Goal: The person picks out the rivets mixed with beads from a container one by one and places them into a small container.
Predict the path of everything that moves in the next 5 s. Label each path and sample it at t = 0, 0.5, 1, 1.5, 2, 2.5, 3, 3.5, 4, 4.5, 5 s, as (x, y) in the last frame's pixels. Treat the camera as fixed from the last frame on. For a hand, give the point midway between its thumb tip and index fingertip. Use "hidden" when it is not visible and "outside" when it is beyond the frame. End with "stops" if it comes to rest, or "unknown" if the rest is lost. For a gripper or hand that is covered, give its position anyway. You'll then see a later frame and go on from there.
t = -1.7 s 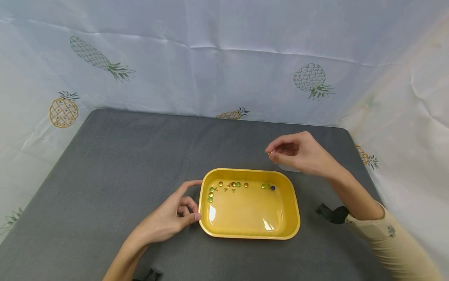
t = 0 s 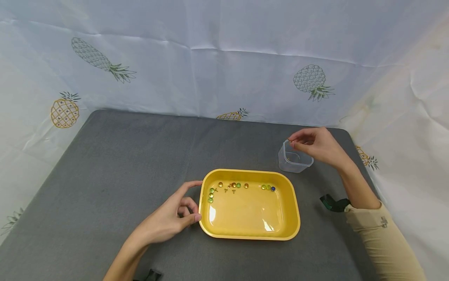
right hand: (293, 144) (291, 147) (291, 149) (292, 149) (292, 149) (293, 148) (289, 146) (284, 146) (274, 152) (264, 158) (250, 170)

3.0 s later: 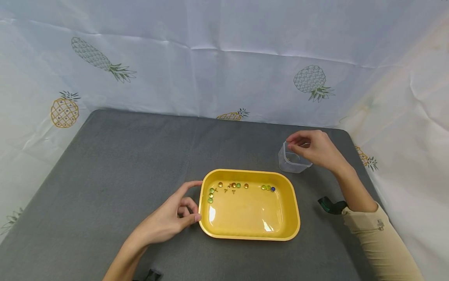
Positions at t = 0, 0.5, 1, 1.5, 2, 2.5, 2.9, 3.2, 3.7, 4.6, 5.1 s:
right hand: (290, 146) (284, 147) (274, 153) (264, 159) (250, 170) (239, 181) (235, 189) (234, 191) (233, 194) (236, 200) (237, 205)

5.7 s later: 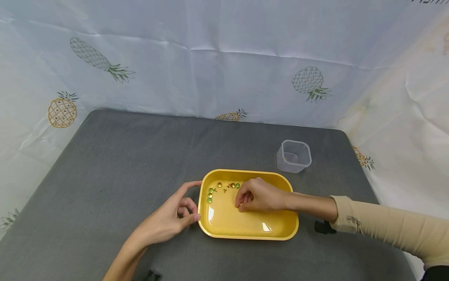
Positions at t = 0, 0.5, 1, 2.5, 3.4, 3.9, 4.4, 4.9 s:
small gold rivet: (239, 207) (239, 206) (240, 203) (244, 186) (255, 173) (263, 165) (271, 157) (280, 149)
right hand: (239, 210) (240, 209) (243, 207) (244, 191) (257, 178) (266, 168) (274, 160) (283, 152)

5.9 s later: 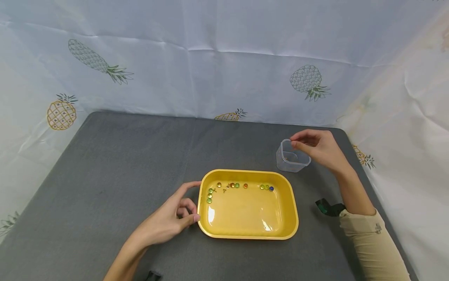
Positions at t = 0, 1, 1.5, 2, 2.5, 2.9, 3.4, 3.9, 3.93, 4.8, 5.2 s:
small gold rivet: (292, 142) (288, 154) (286, 157) stops
right hand: (293, 144) (291, 153) (289, 151) (276, 155) (264, 163) (250, 172) (235, 180) (228, 189) (228, 189) (225, 198) (225, 199)

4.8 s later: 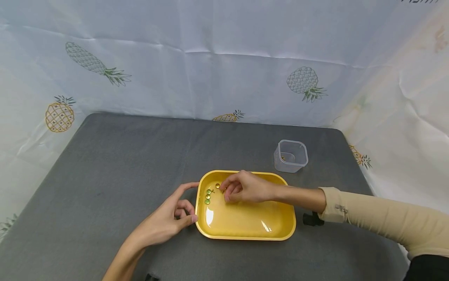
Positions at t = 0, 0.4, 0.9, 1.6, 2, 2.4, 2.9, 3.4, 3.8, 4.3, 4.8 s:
small gold rivet: (223, 192) (225, 196) (227, 201) (229, 204) (228, 204) (227, 195) (228, 191) (229, 184) (234, 177) (242, 170) (253, 163)
right hand: (223, 199) (223, 199) (228, 205) (229, 207) (228, 205) (228, 199) (228, 196) (230, 190) (235, 182) (243, 174) (255, 166)

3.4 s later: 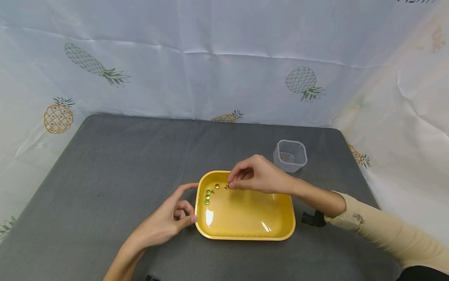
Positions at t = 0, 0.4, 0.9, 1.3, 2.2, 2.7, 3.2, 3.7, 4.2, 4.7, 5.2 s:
small gold rivet: (229, 183) (233, 176) (242, 169) (252, 162) (278, 149) (287, 145) (290, 144) (291, 145) (290, 148) stops
right hand: (230, 190) (234, 181) (243, 173) (254, 166) (281, 153) (290, 149) (293, 147) (294, 148) (293, 150) stops

